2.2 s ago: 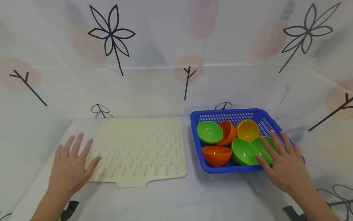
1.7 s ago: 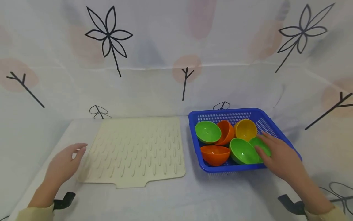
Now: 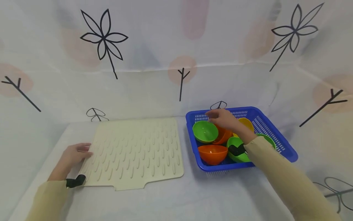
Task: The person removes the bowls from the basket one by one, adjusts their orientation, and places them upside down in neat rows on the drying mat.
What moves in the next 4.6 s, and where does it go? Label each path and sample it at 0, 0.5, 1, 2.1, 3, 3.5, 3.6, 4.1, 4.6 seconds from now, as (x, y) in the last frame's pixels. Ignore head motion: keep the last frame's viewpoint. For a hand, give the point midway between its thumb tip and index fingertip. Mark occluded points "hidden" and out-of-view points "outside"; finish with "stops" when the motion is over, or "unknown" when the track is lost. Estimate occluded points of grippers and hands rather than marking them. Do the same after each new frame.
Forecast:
small green plastic bowl: (205, 132) (205, 132) (206, 132) (211, 125) (198, 133) (183, 141) (181, 143) (173, 147) (169, 149)
left hand: (94, 151) (94, 151) (93, 152) (93, 151) (112, 139) (142, 143) (148, 145) (165, 150) (166, 150)
right hand: (213, 118) (212, 122) (219, 124) (227, 120) (214, 126) (199, 133) (196, 135) (189, 138) (185, 140)

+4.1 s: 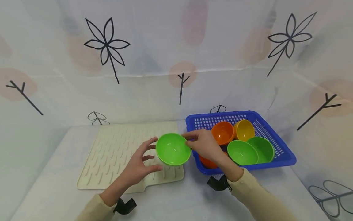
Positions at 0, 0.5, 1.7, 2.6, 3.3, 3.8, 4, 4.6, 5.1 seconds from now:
small green plastic bowl: (173, 149) (169, 151) (164, 149) (161, 149) (161, 151) (162, 152) (162, 152) (161, 153) (157, 153)
left hand: (165, 152) (166, 153) (160, 151) (158, 155) (160, 156) (163, 158) (164, 159) (161, 153) (158, 154)
right hand: (189, 140) (184, 142) (183, 144) (180, 148) (173, 148) (172, 150) (173, 151) (171, 153) (167, 153)

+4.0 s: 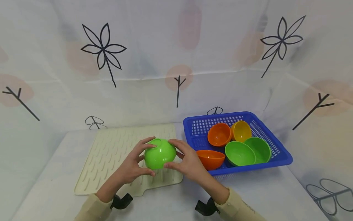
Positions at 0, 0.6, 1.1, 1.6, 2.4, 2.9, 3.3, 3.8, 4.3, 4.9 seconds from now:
small green plastic bowl: (160, 154) (159, 155) (155, 156) (141, 155) (125, 148) (119, 143) (113, 142) (110, 142) stops
left hand: (161, 161) (158, 155) (156, 157) (144, 157) (125, 148) (120, 140) (114, 138) (111, 138) stops
right hand: (170, 153) (169, 155) (165, 155) (156, 154) (140, 151) (133, 146) (128, 145) (124, 145) stops

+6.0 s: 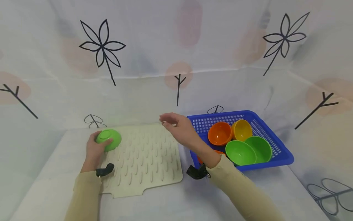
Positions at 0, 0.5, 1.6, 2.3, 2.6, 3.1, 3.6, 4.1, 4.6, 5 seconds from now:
small orange plastic bowl: (220, 134) (220, 134) (220, 133) (220, 129) (216, 127) (202, 132) (187, 140) (180, 147) (175, 150) (169, 154)
left hand: (109, 135) (109, 135) (109, 135) (109, 135) (110, 135) (110, 135) (109, 135) (108, 132) (124, 130) (144, 144)
right hand: (167, 121) (209, 114) (233, 124) (234, 123) (230, 123) (215, 126) (201, 133) (195, 139) (191, 142) (185, 146)

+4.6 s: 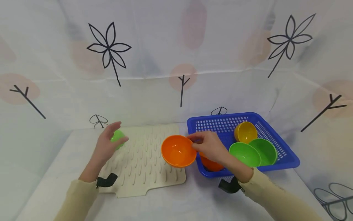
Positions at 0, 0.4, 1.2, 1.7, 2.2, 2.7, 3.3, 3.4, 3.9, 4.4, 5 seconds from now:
small orange plastic bowl: (179, 151) (173, 155) (168, 155) (169, 155) (169, 154) (168, 153) (163, 151) stops
left hand: (128, 130) (148, 144) (164, 157) (165, 156) (166, 155) (164, 155) (160, 154) (161, 154) (164, 157) (164, 157) (162, 151)
right hand: (194, 143) (188, 147) (185, 148) (186, 147) (186, 145) (186, 146) (183, 144) (182, 144) (179, 145) stops

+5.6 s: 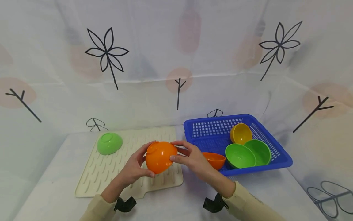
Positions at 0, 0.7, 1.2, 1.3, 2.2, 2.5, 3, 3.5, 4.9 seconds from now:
small orange plastic bowl: (161, 157) (159, 156) (152, 151) (151, 149) (139, 139) stops
left hand: (162, 156) (162, 156) (157, 151) (155, 149) (142, 138) stops
right hand: (175, 150) (173, 151) (165, 148) (163, 146) (152, 138) (149, 141) (151, 136) (193, 132) (245, 145)

